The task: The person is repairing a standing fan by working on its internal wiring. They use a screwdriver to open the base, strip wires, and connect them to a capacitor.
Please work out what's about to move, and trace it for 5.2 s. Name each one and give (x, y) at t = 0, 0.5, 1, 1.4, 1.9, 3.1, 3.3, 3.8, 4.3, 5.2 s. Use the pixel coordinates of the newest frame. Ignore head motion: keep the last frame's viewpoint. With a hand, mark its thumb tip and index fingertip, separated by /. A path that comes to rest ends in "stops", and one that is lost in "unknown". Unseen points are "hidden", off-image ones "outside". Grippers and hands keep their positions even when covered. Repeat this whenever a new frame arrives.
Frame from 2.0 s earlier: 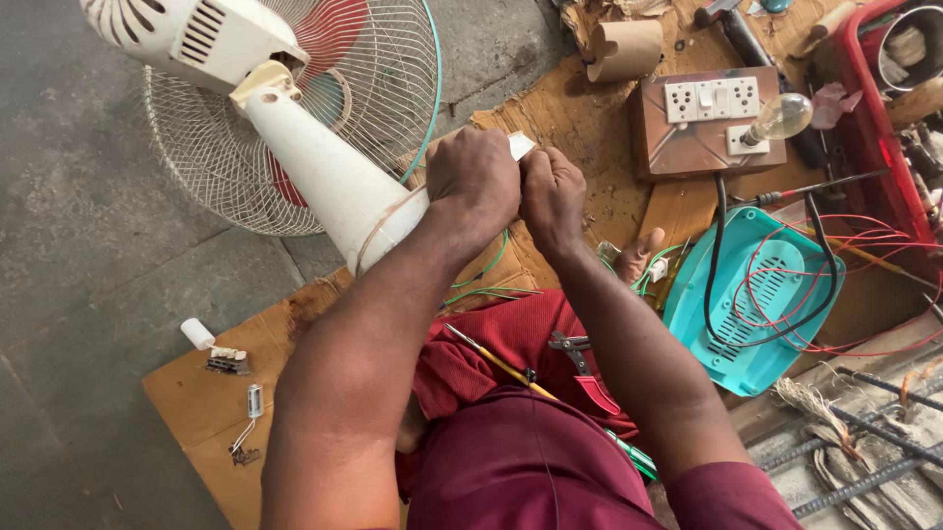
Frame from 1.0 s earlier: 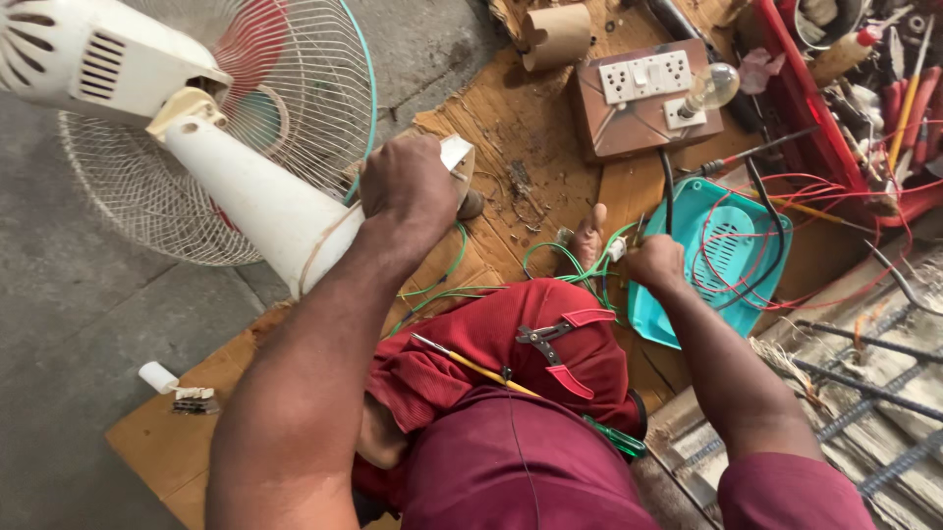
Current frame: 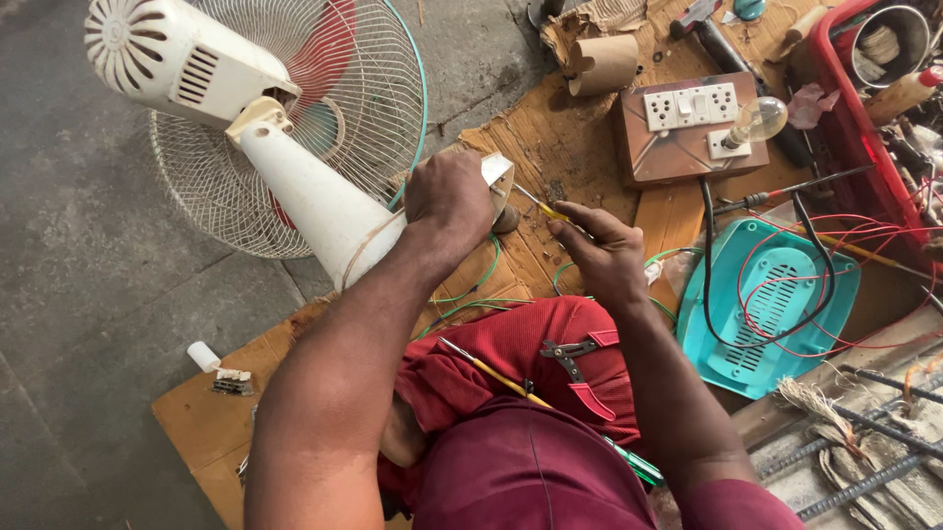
short yellow-handled screwdriver: (548, 211) (545, 214) (539, 213) (535, 213) (533, 209) (531, 201) (533, 205) (504, 266) stops
left hand: (487, 190)/(470, 179) (480, 188)/(470, 180) (473, 185)/(467, 190) (473, 187)/(466, 188) (472, 185)/(466, 186) (494, 218)/(459, 205) (483, 195)/(460, 197) (494, 233)/(467, 199) (497, 235)/(469, 198) (492, 227)/(471, 200)
right hand: (556, 228)/(558, 207) (542, 229)/(552, 205) (536, 232)/(551, 213) (529, 235)/(534, 206) (525, 219)/(541, 197) (540, 194)/(538, 210) (546, 195)/(539, 210) (503, 268)/(499, 263) (498, 263)/(492, 278) (499, 258)/(493, 272)

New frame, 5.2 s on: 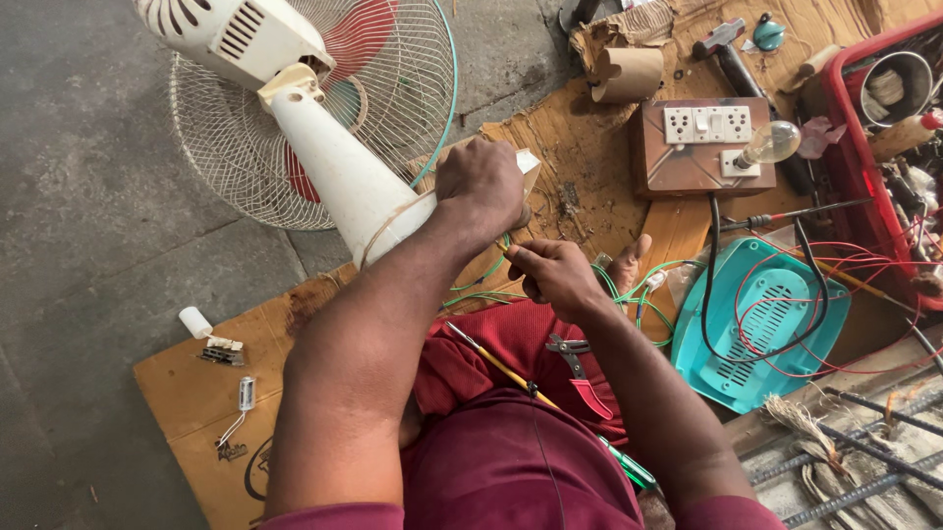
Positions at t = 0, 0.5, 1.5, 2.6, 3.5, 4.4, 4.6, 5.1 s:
short yellow-handled screwdriver: (513, 253) (515, 235) (515, 238) (623, 231) (595, 217) (518, 243) (512, 247) (510, 253)
left hand: (514, 215)/(496, 187) (504, 197)/(497, 184) (503, 185)/(497, 181) (518, 192)/(501, 186) (502, 176)/(501, 178) (499, 194)/(497, 182) (502, 176)/(504, 176) (501, 176)/(502, 176)
right hand: (515, 249)/(507, 263) (518, 234)/(514, 248) (508, 241)/(504, 249) (607, 226)/(607, 229) (572, 215)/(567, 217) (498, 237)/(495, 249) (501, 236)/(491, 242) (494, 229)/(496, 242)

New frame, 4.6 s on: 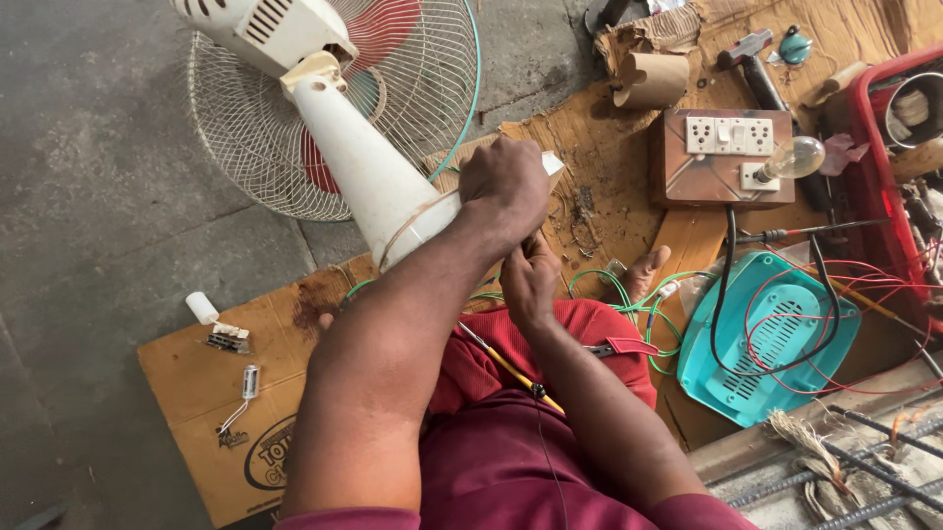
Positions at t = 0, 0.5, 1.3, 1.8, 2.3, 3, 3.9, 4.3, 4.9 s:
short yellow-handled screwdriver: (526, 247) (524, 253) (530, 245) (540, 272) (538, 272) (528, 269) (527, 270) (525, 259) (522, 259)
left hand: (523, 175)/(524, 174) (522, 175)/(523, 175) (525, 180)/(516, 186) (523, 177)/(519, 179) (527, 185)/(521, 182) (527, 189)/(521, 180) (560, 199)/(512, 169) (558, 194)/(513, 170) (551, 192)/(519, 165)
right hand: (516, 236)/(505, 241) (510, 228)/(511, 242) (511, 232)/(511, 243) (537, 285)/(542, 267) (535, 281)/(538, 263) (528, 273)/(525, 262) stops

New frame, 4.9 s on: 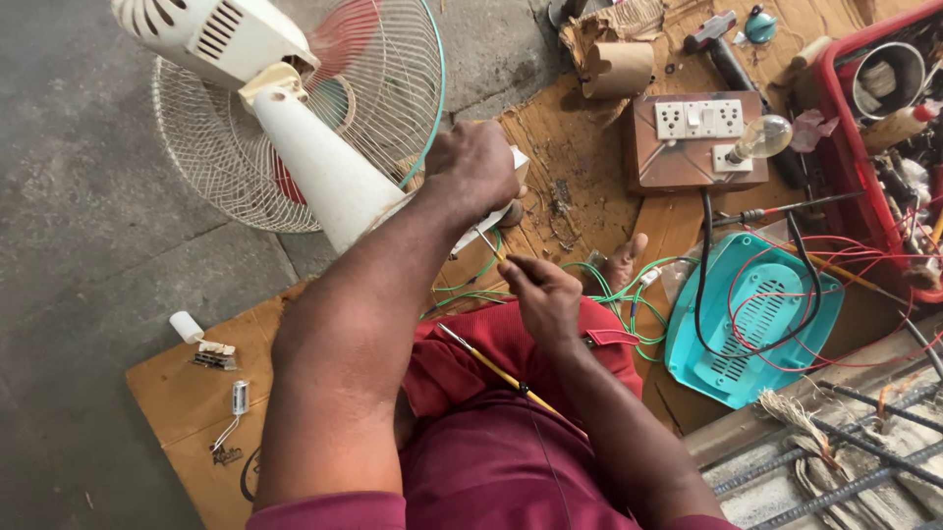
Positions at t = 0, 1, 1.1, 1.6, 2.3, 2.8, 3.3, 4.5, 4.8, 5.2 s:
white table fan with red blades: (295, 124) (299, 119) (299, 120) (313, 114) (302, 117) (303, 112) (297, 111) (302, 116) stops
short yellow-handled screwdriver: (502, 259) (535, 158) (527, 135) (550, 113) (516, 109) (530, 126) (506, 95) (607, 224) (632, 202) (632, 202)
left hand: (523, 191)/(490, 165) (527, 205)/(496, 200) (536, 196)/(487, 192) (542, 193)/(491, 188) (537, 197)/(492, 191) (532, 198)/(487, 195) (538, 193)/(495, 188) (502, 244)/(469, 200) (481, 243)/(466, 194) (477, 235)/(475, 177)
right hand: (506, 267)/(509, 256) (503, 275)/(506, 254) (505, 277)/(505, 258) (510, 271)/(516, 258) (508, 268)/(515, 255) (522, 254)/(519, 268) (507, 261)/(512, 250) (579, 233)/(575, 232) (567, 238)/(575, 234) (548, 138)/(530, 133)

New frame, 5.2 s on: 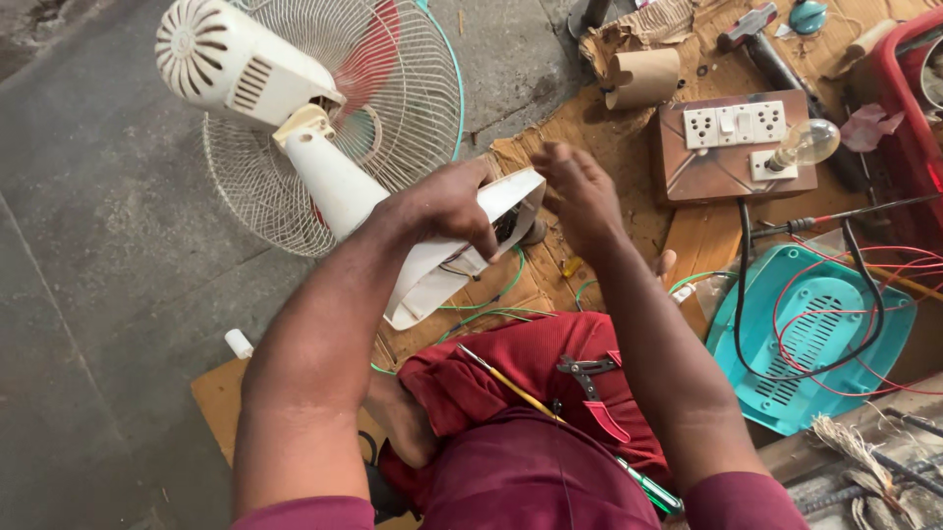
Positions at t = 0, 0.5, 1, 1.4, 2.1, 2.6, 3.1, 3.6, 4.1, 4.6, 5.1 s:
left hand: (490, 258)/(488, 199) (492, 257)/(496, 211) (484, 259)/(490, 187) (489, 257)/(495, 182) (486, 261)/(505, 212) (489, 254)/(493, 193) (488, 257)/(489, 186) (492, 256)/(493, 200) (496, 252)/(496, 185) (492, 258)/(488, 215) (518, 222)/(491, 126)
right hand: (562, 154)/(546, 148) (525, 160)/(506, 165) stops

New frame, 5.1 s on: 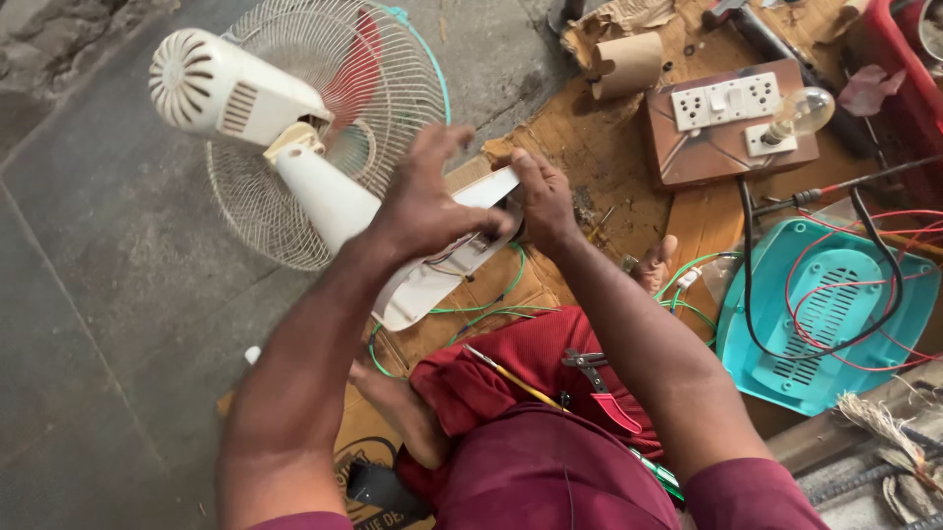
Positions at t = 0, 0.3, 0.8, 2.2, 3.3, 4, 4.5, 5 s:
white table fan with red blades: (315, 169) (325, 170) (280, 200) stops
green power cord with white plug: (491, 309) (491, 309) (480, 320) (430, 322) (435, 436) (423, 417) (471, 434) (503, 404)
left hand: (509, 223)/(473, 129) (348, 335)/(330, 331) (383, 393)/(381, 386) (331, 429)/(346, 418) (398, 414)/(413, 390) (386, 416)/(400, 406) (460, 460)/(474, 440) (485, 419)/(490, 411)
right hand: (521, 156)/(500, 166) (558, 142)/(543, 156) (505, 321)/(516, 315) (498, 269)/(502, 264) (463, 466)/(461, 456) (451, 406)/(441, 389) (486, 445)/(476, 429) (515, 385)/(541, 403)

